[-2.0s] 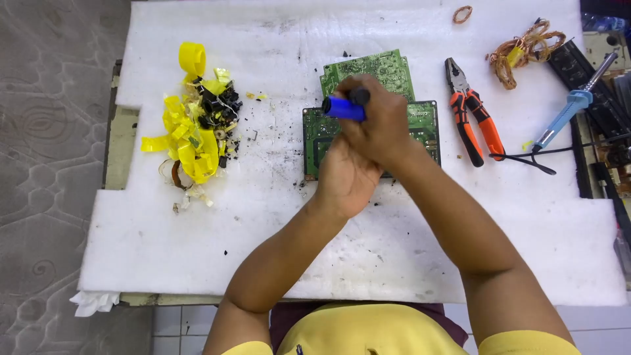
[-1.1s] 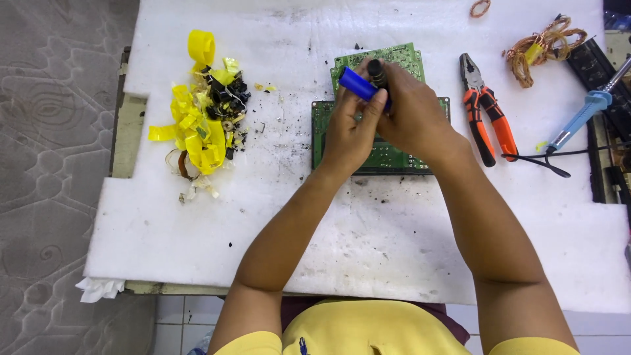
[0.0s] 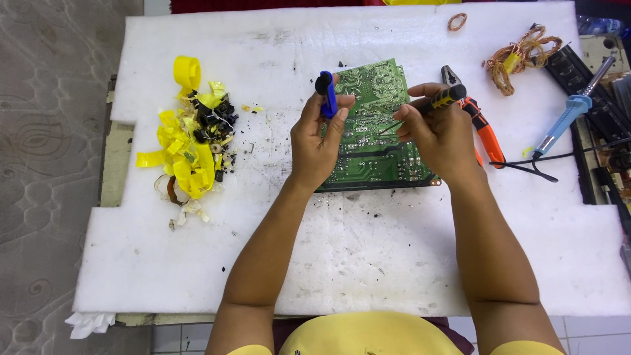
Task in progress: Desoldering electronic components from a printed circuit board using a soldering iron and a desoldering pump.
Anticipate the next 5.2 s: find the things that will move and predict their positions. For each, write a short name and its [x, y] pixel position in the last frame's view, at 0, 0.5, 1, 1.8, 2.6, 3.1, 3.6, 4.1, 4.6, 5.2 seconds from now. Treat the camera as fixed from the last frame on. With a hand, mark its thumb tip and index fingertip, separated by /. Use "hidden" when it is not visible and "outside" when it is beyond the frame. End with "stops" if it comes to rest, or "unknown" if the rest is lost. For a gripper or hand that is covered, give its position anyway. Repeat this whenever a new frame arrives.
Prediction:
blue and silver desoldering pump: [330, 106] [344, 120] [369, 128] [346, 112] [337, 113] [379, 148] [371, 131] [388, 159] [392, 141] [412, 118]
black and yellow screwdriver: [432, 106] [394, 115] [359, 104] [423, 93] [423, 102] [394, 116] [355, 110] [385, 132] [378, 123] [337, 111]
left hand: [341, 113]/[335, 82] [341, 130]/[354, 101] [379, 134]/[377, 114] [360, 120]/[357, 100] [350, 117]/[347, 98] [397, 164]/[399, 141] [388, 144]/[386, 117] [413, 168]/[410, 142] [407, 156]/[399, 136] [337, 116]/[357, 111]
right hand: [404, 110]/[411, 96] [379, 126]/[381, 109] [376, 126]/[370, 112] [398, 109]/[398, 96] [405, 107]/[406, 95] [385, 120]/[382, 110] [396, 153]/[387, 107] [442, 119]/[401, 84] [378, 152]/[384, 127] [420, 109]/[429, 97]

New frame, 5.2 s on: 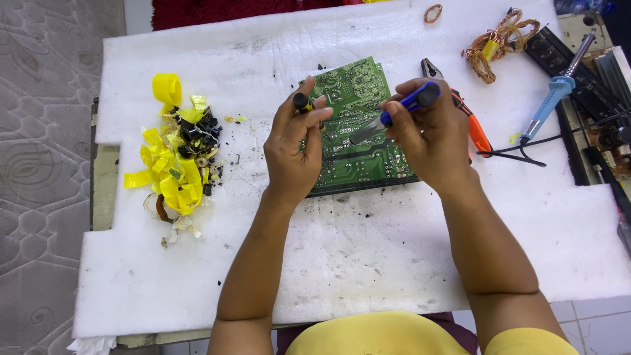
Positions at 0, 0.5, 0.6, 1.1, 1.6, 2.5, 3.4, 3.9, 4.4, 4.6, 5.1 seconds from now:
blue and silver desoldering pump: [389, 116] [385, 118] [383, 116] [394, 112] [391, 114] [385, 120] [374, 124] [395, 107] [393, 102] [387, 104] [394, 93]
left hand: [315, 121]/[333, 113] [314, 117]/[304, 84] [314, 118]/[304, 84] [324, 122]/[304, 80] [325, 125]/[305, 78] [323, 126]/[303, 77] [311, 117]/[309, 79] [313, 121]/[301, 86] [327, 124]/[321, 83] stops
right hand: [396, 106]/[404, 94] [379, 116]/[387, 97] [382, 112]/[388, 94] [391, 106]/[396, 87] [388, 110]/[393, 89] [378, 117]/[380, 97] [369, 121]/[371, 105] [397, 98]/[402, 80] [394, 98]/[392, 86] [383, 101]/[384, 89] [389, 94]/[393, 79]

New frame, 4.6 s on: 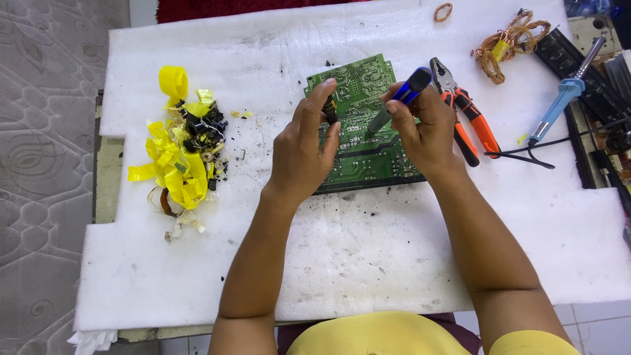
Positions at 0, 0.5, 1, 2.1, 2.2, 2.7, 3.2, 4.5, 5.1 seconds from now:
blue and silver desoldering pump: [396, 103] [404, 92] [501, 92] [428, 91] [425, 92] [417, 94] [419, 87] [433, 93] [423, 97]
right hand: [393, 100]/[394, 87] [399, 93]/[404, 77] [624, 110]/[497, 102] [447, 75]/[421, 76] [442, 77]/[417, 79] [405, 93]/[405, 73] [411, 80]/[412, 64] [451, 74]/[431, 83] [440, 83]/[416, 82]

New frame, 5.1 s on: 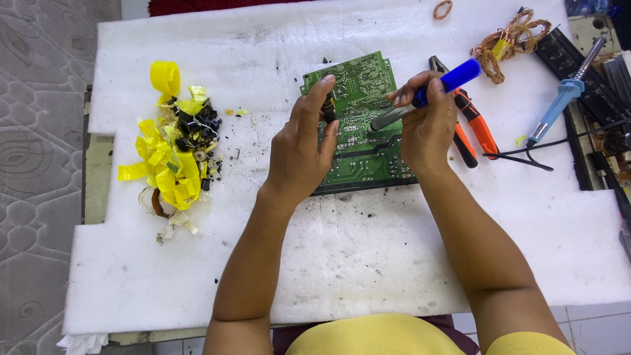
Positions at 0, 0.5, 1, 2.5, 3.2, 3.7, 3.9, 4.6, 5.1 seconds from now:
blue and silver desoldering pump: [422, 97] [401, 105] [460, 80] [397, 107] [477, 67] [518, 62] [501, 66] [443, 91] [417, 102]
right hand: [440, 82]/[415, 81] [382, 107]/[393, 79] [493, 59]/[459, 58] [384, 111]/[382, 94] [486, 66]/[477, 40] [532, 56]/[529, 20] [495, 66]/[489, 56] [445, 85]/[438, 91] [421, 98]/[409, 105]

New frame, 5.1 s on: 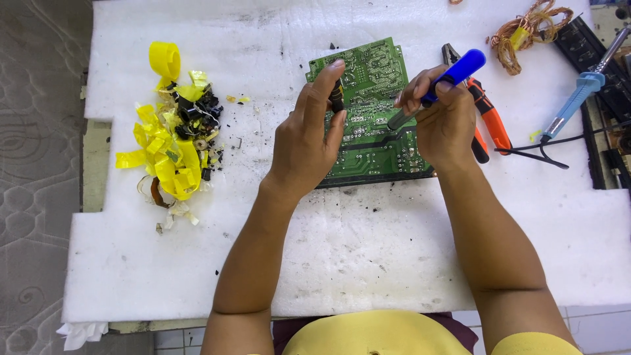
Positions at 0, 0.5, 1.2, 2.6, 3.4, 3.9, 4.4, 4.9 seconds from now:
blue and silver desoldering pump: [432, 93] [418, 94] [416, 89] [419, 99] [448, 74] [485, 78] [413, 102] [398, 106]
right hand: [436, 89]/[422, 96] [411, 95]/[398, 89] [400, 91]/[399, 76] [417, 86]/[406, 99] [445, 62]/[444, 55] [540, 51]/[488, 74] [418, 88]/[407, 99] [399, 92]/[389, 103]

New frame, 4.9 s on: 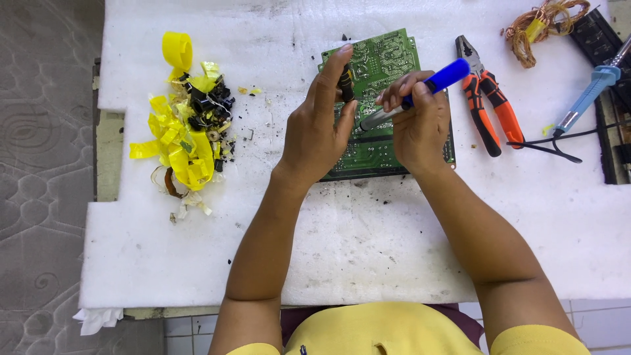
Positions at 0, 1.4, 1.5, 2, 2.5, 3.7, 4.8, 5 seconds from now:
blue and silver desoldering pump: [412, 98] [434, 84] [458, 78] [505, 82] [470, 72] [449, 79] [419, 86] [451, 71]
black and yellow screwdriver: [347, 94] [331, 83] [332, 85] [331, 86] stops
left hand: [354, 102]/[343, 56] [334, 94]/[306, 41] [338, 97]/[312, 47] [337, 95]/[311, 48] [337, 95]/[309, 45] [333, 96]/[302, 51] [329, 96]/[294, 45] [330, 97]/[298, 48]
right hand: [414, 83]/[403, 94] [425, 89]/[414, 65] [477, 77]/[437, 76] [565, 72]/[487, 96] [475, 63]/[456, 80] [436, 81]/[431, 65] [406, 92]/[399, 78] [449, 71]/[434, 63]

